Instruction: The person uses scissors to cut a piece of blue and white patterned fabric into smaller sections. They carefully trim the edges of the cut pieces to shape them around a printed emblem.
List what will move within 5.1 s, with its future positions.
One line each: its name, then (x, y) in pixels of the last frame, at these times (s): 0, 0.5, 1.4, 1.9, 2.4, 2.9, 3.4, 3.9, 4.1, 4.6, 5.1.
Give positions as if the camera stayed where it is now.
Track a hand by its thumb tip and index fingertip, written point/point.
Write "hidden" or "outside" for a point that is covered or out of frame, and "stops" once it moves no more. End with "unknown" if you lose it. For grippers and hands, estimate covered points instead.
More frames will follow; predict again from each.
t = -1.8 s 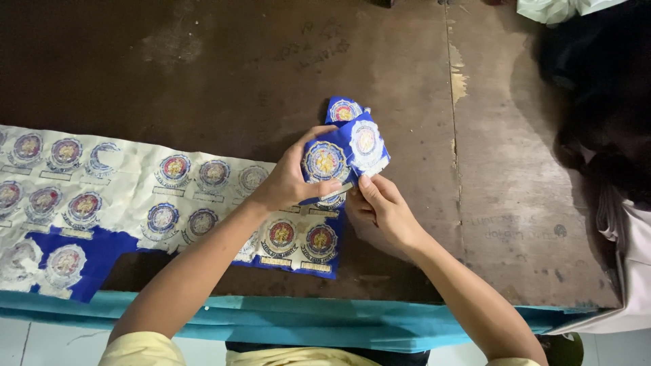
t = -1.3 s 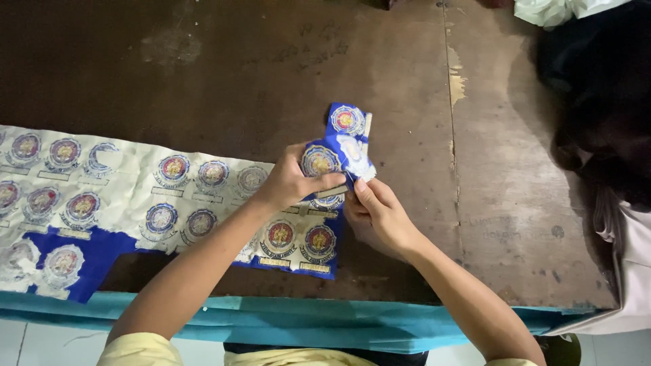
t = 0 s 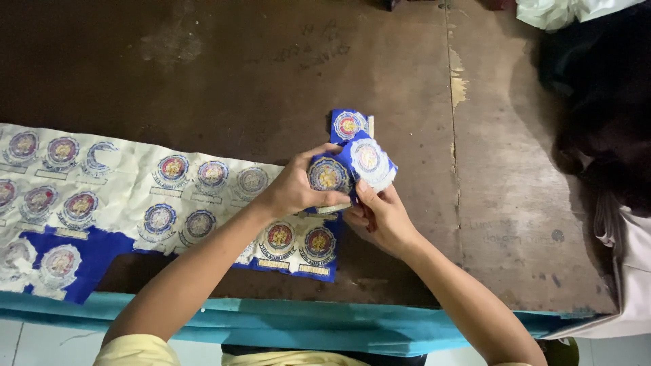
blue embroidered emblem patch: (328, 176) (324, 176) (324, 175) (327, 177) (330, 182) (311, 167) (324, 188) (329, 199) (332, 202) (333, 206) (337, 190)
blue fabric strip with white-backed emblems: (361, 148) (362, 148) (364, 148) (367, 148) (371, 150) (354, 143) (359, 145) (365, 142) (366, 139) (362, 143) (352, 159)
red-handled thread snips: (366, 211) hidden hidden hidden hidden (345, 215) (366, 197) (358, 191) (357, 189) (355, 184) (391, 172)
left hand: (347, 207)/(346, 156) (344, 206)/(346, 153) (346, 205)/(351, 163) (347, 207)/(355, 167) (347, 215)/(353, 169) (331, 165)/(330, 138) (341, 196)/(343, 148) (348, 207)/(357, 159) (349, 215)/(362, 166) (348, 221)/(364, 165) (345, 211)/(337, 197)
right hand: (357, 177)/(351, 183) (352, 192)/(346, 178) (356, 188)/(346, 190) (358, 183)/(353, 199) (361, 184)/(358, 195) (358, 215)/(344, 222) (370, 187)/(363, 208) (363, 191)/(360, 209) (362, 190)/(362, 209) (363, 188)/(364, 209) (375, 179)/(362, 170)

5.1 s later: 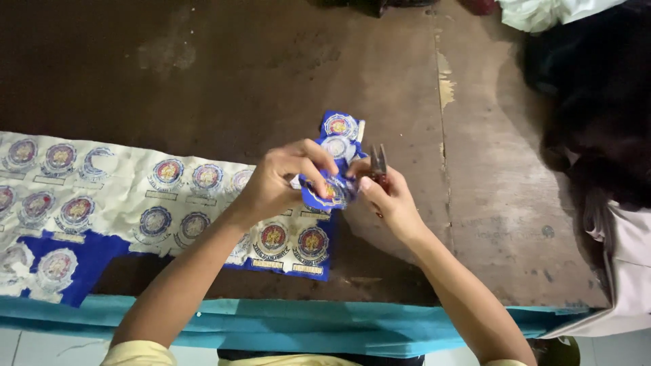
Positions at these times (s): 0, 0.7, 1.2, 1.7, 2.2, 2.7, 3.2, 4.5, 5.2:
blue embroidered emblem patch: (327, 190) (391, 41) (387, 70) (359, 92) (379, 89) (438, 55) (367, 70) outside (273, 16)
red-handled thread snips: (379, 173) (495, 56) (513, 52) (491, 80) (493, 83) (574, 93) (540, 71) (385, 63) (366, 58)
left hand: (334, 210)/(326, 196) (401, 70)/(393, 81) (358, 51)/(392, 47) (383, 67)/(370, 40) (379, 69)/(369, 49) (425, 114)/(421, 82) (382, 111)/(369, 96) (337, 35)/(327, 25) (338, 45)/(285, 20)
right hand: (364, 179)/(352, 171) (422, 63)/(460, 61) (442, 57)/(448, 33) (411, 84)/(427, 76) (413, 107)/(429, 76) (501, 109)/(509, 33) (448, 103)/(467, 48) (399, 54)/(377, 106) (375, 58)/(362, 113)

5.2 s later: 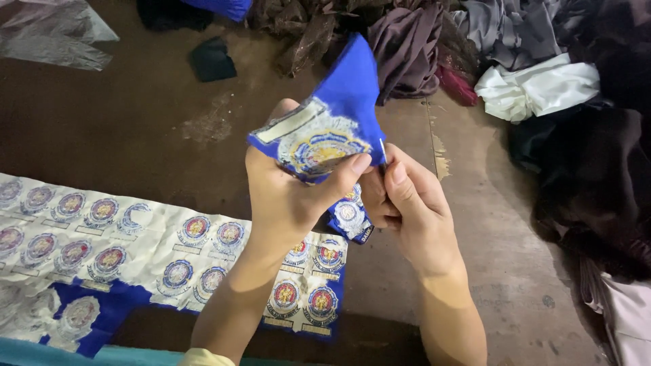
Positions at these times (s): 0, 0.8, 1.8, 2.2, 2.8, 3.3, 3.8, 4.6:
blue embroidered emblem patch: (323, 137) (316, 133) (302, 119) (324, 136) (323, 133) (327, 133) (318, 133) (316, 130)
red-handled thread snips: (384, 163) (376, 172) stops
left hand: (367, 156)/(331, 139) (358, 160)/(315, 119) (341, 138)/(326, 132) (361, 157)/(347, 153) (360, 156)/(347, 150) (363, 156)/(351, 148) (353, 153)/(338, 128) (352, 150)/(337, 138)
right hand: (392, 166)/(380, 198) (387, 174)/(375, 201) (379, 176)/(347, 170) (387, 173)/(373, 200) (390, 171)/(378, 203) (391, 172)/(384, 204) (390, 171)/(374, 202) (389, 169)/(378, 202)

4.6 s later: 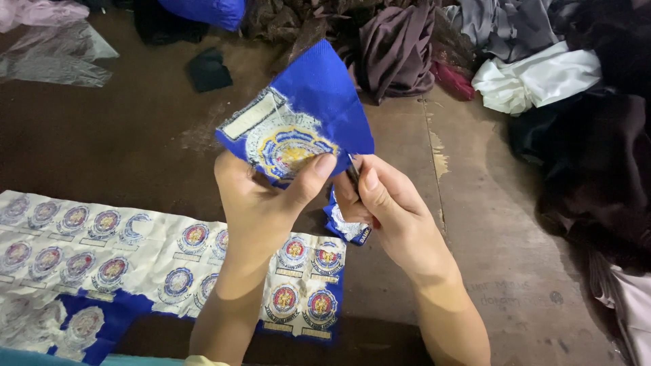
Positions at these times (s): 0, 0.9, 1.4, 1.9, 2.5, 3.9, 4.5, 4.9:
blue embroidered emblem patch: (293, 135) (303, 139) (306, 138) (314, 144) (319, 148) (322, 159) (325, 170) (325, 175)
red-handled thread snips: (355, 176) (358, 171) (358, 166) (362, 164) (364, 161) (365, 162) (366, 164) (362, 168)
left hand: (330, 153)/(315, 142) (339, 158)/(325, 147) (340, 158)/(325, 142) (348, 161)/(334, 147) (351, 164)/(343, 153) (352, 164)/(346, 148) (349, 161)/(340, 158) (347, 161)/(341, 153)
right hand: (364, 171)/(360, 204) (367, 171)/(370, 205) (369, 169)/(362, 198) (373, 171)/(361, 194) (375, 168)/(352, 180) (376, 169)/(339, 155) (376, 170)/(361, 191) (373, 171)/(366, 197)

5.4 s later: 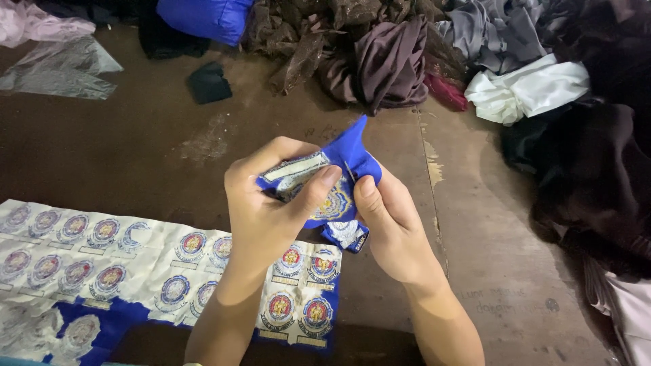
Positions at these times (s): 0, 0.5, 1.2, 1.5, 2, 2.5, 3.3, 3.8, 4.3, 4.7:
blue embroidered emblem patch: (316, 184) (315, 184) (317, 187) (317, 187) (311, 195) (314, 199) (337, 164) (373, 161) (308, 118) (337, 148)
red-handled thread snips: (350, 174) (349, 180) (346, 179) (344, 179) (351, 177) (354, 176) (422, 159) (455, 167) (401, 164) (397, 173)
plain blue fabric scrap: hidden hidden hidden hidden hidden hidden (454, 153) (484, 151) hidden hidden
left hand: (337, 167)/(325, 168) (330, 169)/(316, 160) (335, 173)/(323, 174) (337, 176)/(326, 171) (344, 183)/(333, 175) (350, 192)/(337, 180) (341, 168)/(339, 173) (374, 249)/(331, 133) (321, 153)/(320, 129) (330, 155)/(334, 150)
right hand: (361, 180)/(352, 203) (359, 183)/(356, 210) (355, 182)/(340, 197) (356, 182)/(340, 197) (360, 182)/(341, 196) (363, 183)/(343, 196) (405, 151)/(394, 125) (390, 159)/(414, 136) (393, 159)/(364, 129) (383, 181)/(417, 121)

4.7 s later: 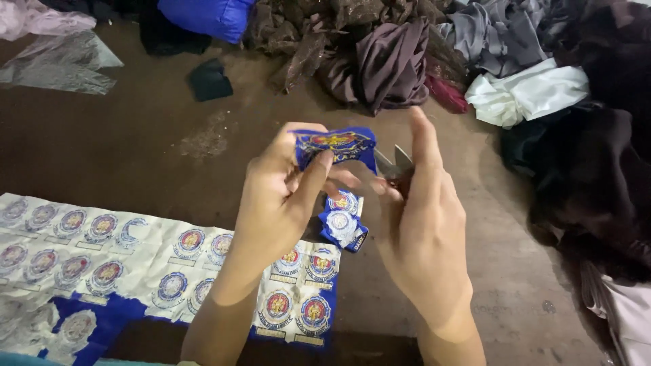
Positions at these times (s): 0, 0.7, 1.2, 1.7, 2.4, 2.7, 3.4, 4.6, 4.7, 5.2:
blue embroidered emblem patch: (337, 145) (300, 208) (323, 145) (274, 133) (254, 135) (274, 144) (279, 153) (288, 154) stops
red-handled thread snips: (397, 171) (362, 184) (406, 182) (356, 189) (342, 188) (342, 189) (340, 195) (340, 187) stops
left hand: (330, 152)/(333, 148) (319, 170)/(309, 156) (345, 189)/(340, 197) (317, 163)/(319, 176) (306, 156)/(313, 188) (320, 171)/(299, 199) (320, 181)/(310, 210) (325, 182)/(318, 215) (326, 184)/(316, 215) (327, 180)/(322, 212)
right hand: (383, 179)/(418, 119) (359, 183)/(352, 192) (361, 173)/(368, 189) (356, 180)/(355, 207) (344, 187)/(328, 208) (349, 185)/(346, 216) (347, 189)/(335, 225) (346, 185)/(338, 217) (347, 185)/(338, 215) (353, 182)/(330, 214)

